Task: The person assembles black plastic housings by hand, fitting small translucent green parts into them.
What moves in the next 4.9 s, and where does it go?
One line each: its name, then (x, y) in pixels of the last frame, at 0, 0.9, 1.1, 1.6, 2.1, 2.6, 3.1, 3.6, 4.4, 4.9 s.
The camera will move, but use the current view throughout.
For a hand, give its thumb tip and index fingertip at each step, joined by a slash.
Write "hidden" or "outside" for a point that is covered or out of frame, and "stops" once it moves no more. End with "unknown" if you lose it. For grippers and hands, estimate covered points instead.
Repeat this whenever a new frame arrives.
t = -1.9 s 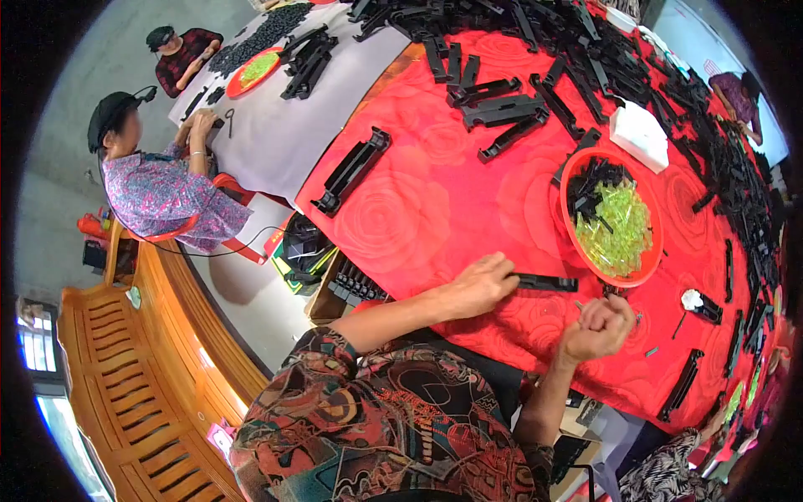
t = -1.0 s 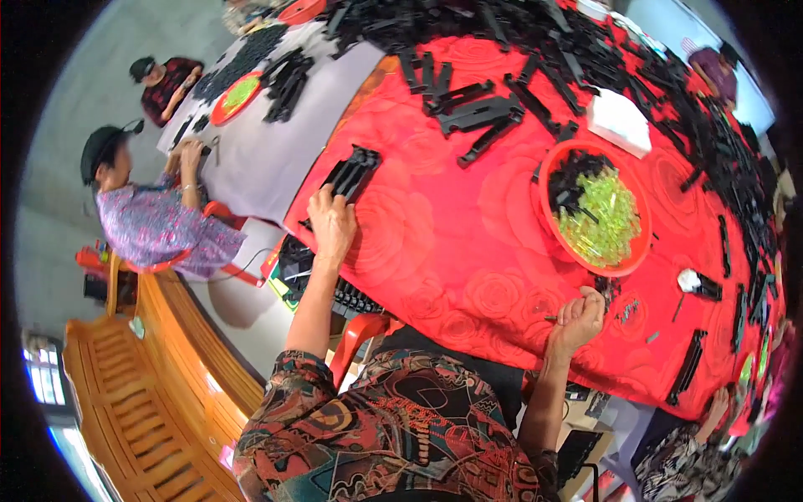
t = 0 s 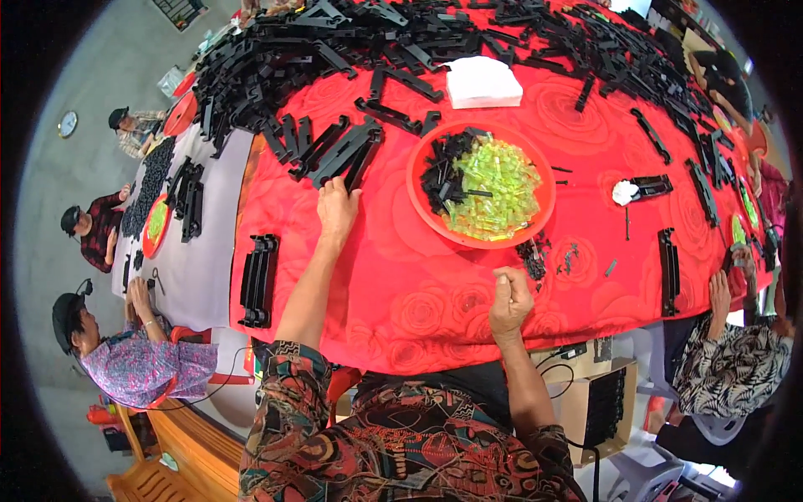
black plastic housing: (360, 161) (462, 272) (461, 272) (458, 273) (458, 275) (455, 283) stops
thin metal hand tool: hidden (533, 296) (536, 295) (529, 291) (522, 287) (513, 283) (485, 292) (480, 294) hidden hidden
small translucent green vial: hidden hidden hidden hidden hidden (478, 279) (455, 287) (453, 289) hidden hidden
left hand: (358, 191)/(341, 183) (427, 288)/(427, 267) (426, 289)/(425, 268) (428, 289)/(425, 269) (429, 289)/(426, 270) (433, 303)/(430, 283) (433, 307)/(430, 279) (440, 304)/(445, 288) stops
right hand: (505, 276)/(501, 271) (575, 272)/(556, 266) (559, 261)/(553, 260) (498, 209)/(499, 204) (492, 214)/(493, 204) (492, 268)/(497, 265) (470, 279)/(475, 281) (468, 283)/(471, 285) (459, 295)/(463, 290) (459, 294)/(466, 292)

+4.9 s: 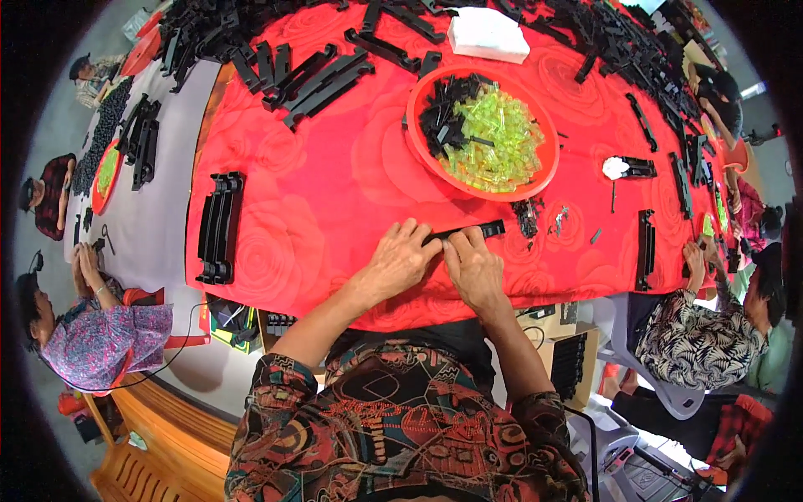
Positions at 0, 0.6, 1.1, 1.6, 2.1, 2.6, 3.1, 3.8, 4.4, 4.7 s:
black plastic housing: (452, 235) (444, 240) (444, 240) (444, 240) (444, 240) (444, 240) (444, 240) (442, 242) (435, 245) (435, 245)
thin metal hand tool: hidden hidden hidden hidden (461, 289) (474, 284) (477, 287) (491, 241) (484, 235) (474, 235)
small black plastic strip: hidden hidden hidden hidden hidden (439, 276) (439, 281) (450, 243) (445, 244) (443, 244)
left hand: (426, 255)/(432, 245) (387, 201)/(376, 204) (392, 203)/(381, 206) (416, 232)/(410, 214) (430, 287)/(425, 282) (425, 274)/(418, 273) (425, 281)/(426, 281) (405, 263)/(405, 249) (407, 264)/(405, 251) (412, 264)/(414, 249)
right hand: (448, 246)/(455, 245) (495, 150)/(498, 146) (485, 144)/(491, 140) (469, 195)/(478, 191) (441, 287)/(446, 280) (447, 278)/(447, 282) (453, 281)/(455, 283) (469, 239)/(474, 243) (463, 239)/(475, 245) (460, 241)/(473, 240)

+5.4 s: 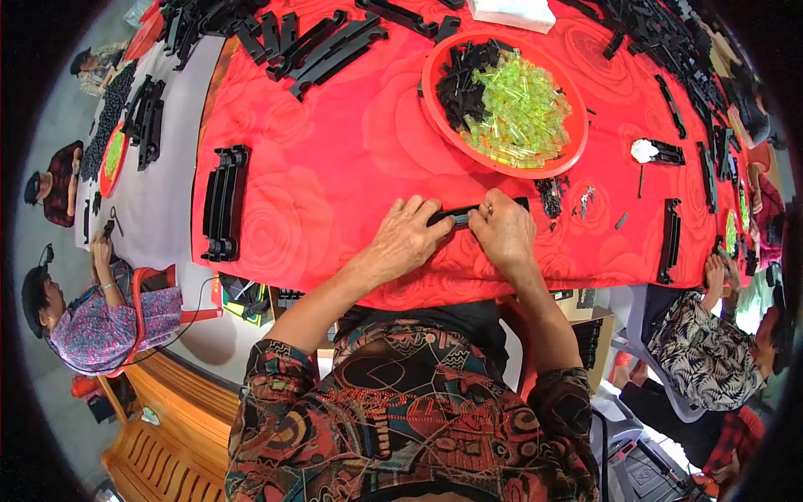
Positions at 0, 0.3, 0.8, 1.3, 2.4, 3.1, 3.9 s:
black plastic housing: (462, 217) (466, 215) (464, 216) (465, 215) (473, 214) (481, 216) (480, 214)
thin metal hand tool: hidden hidden hidden hidden (519, 215) (496, 215) (492, 214)
left hand: (437, 236)/(449, 221) (440, 239)/(452, 221) (445, 224)/(440, 204) (446, 221)/(439, 204) (454, 219)/(437, 206) (461, 221)/(440, 210) (468, 217)/(444, 206)
right hand: (476, 213)/(490, 214) (474, 215)/(488, 216) (473, 214)/(488, 215) (471, 215)/(485, 214) (499, 199)/(499, 206) (544, 194)/(542, 181) (537, 190)/(531, 182)

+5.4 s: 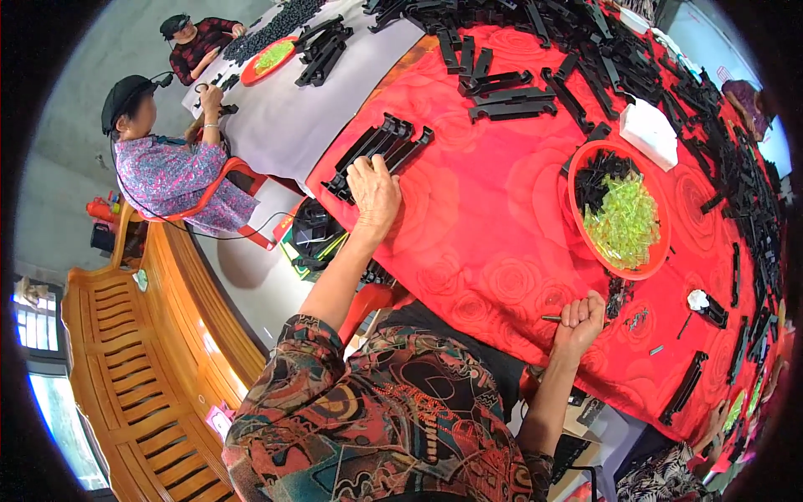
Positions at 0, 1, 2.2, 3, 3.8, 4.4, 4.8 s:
black plastic housing: (513, 112) (513, 112) (497, 190) (563, 260) (559, 262) (560, 265) (550, 281)
thin metal hand tool: (552, 319) (546, 320) (557, 319) hidden hidden hidden (616, 312)
left hand: (395, 178)/(382, 165) (482, 134)/(478, 117) (452, 195)/(454, 187) (517, 256)/(528, 233) (518, 252)/(521, 240) (518, 255)/(522, 242) (509, 281)/(516, 263)
right hand: (595, 297)/(592, 294) (584, 297)/(584, 295) (596, 300)/(596, 296) (626, 285)/(626, 285) (597, 219)/(602, 217) (589, 233)/(599, 240) (610, 285)/(609, 288)

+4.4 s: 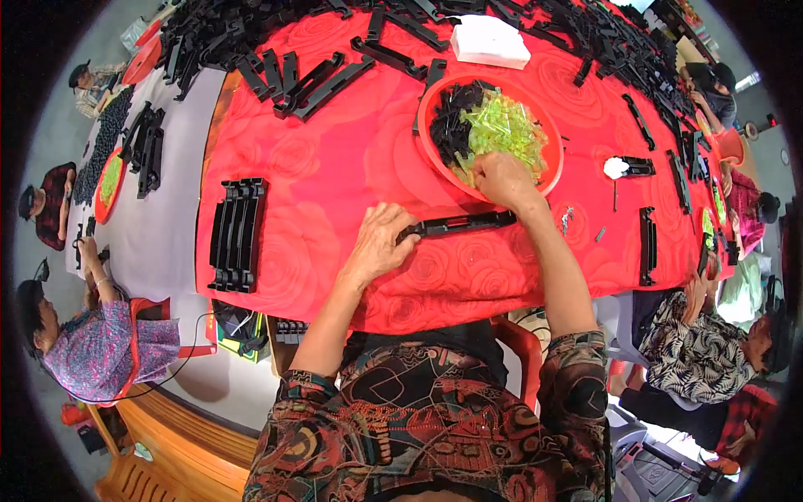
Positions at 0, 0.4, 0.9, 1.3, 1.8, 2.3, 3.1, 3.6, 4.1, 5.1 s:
black plastic housing: (458, 225) (457, 246) stops
thin metal hand tool: hidden (538, 236) (484, 249) hidden hidden hidden (472, 242) (460, 242) (457, 241) hidden
small translucent green vial: hidden (503, 230) (459, 241) (461, 241) hidden hidden (461, 243) hidden hidden (461, 243)
left hand: (413, 238)/(410, 225) (420, 267)/(416, 247) (432, 267)/(434, 243) (438, 264)/(451, 244) (437, 259)/(451, 243) (438, 259)/(449, 245) (435, 264)/(451, 243) (438, 262)/(450, 244) (441, 263)/(450, 245) (436, 234)/(430, 228)
right hand: (470, 174)/(484, 173) (517, 215)/(519, 218) (474, 236)/(480, 238) (474, 236)/(479, 238) (462, 248)/(470, 243) (458, 250)/(469, 246) (511, 211)/(486, 210) (495, 209)/(471, 216) (482, 212)/(462, 221) (451, 145)/(459, 142)

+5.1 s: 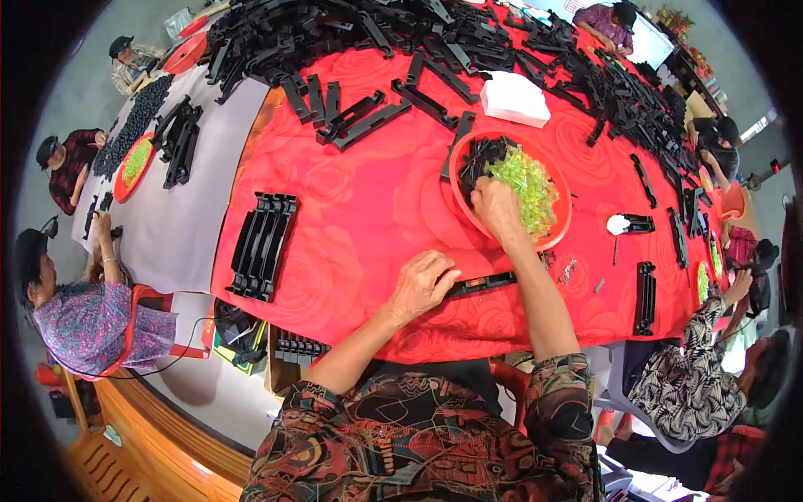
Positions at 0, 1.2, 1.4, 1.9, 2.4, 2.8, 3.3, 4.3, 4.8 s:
small black plastic strip: hidden (503, 283) (495, 290) (474, 311) (477, 284) stops
left hand: (454, 273)/(450, 267) (434, 255)/(434, 246) (462, 292)/(465, 274) (463, 319)/(458, 315) (442, 304)/(450, 288) (443, 304)/(450, 290) (442, 302)/(450, 287) (448, 298)/(460, 285) (449, 298)/(463, 287)
right hand: (476, 194)/(482, 193) (511, 270)/(514, 264) (505, 280)/(511, 275) (486, 310)/(487, 306) (492, 280)/(494, 283) (488, 279)/(490, 283) stops

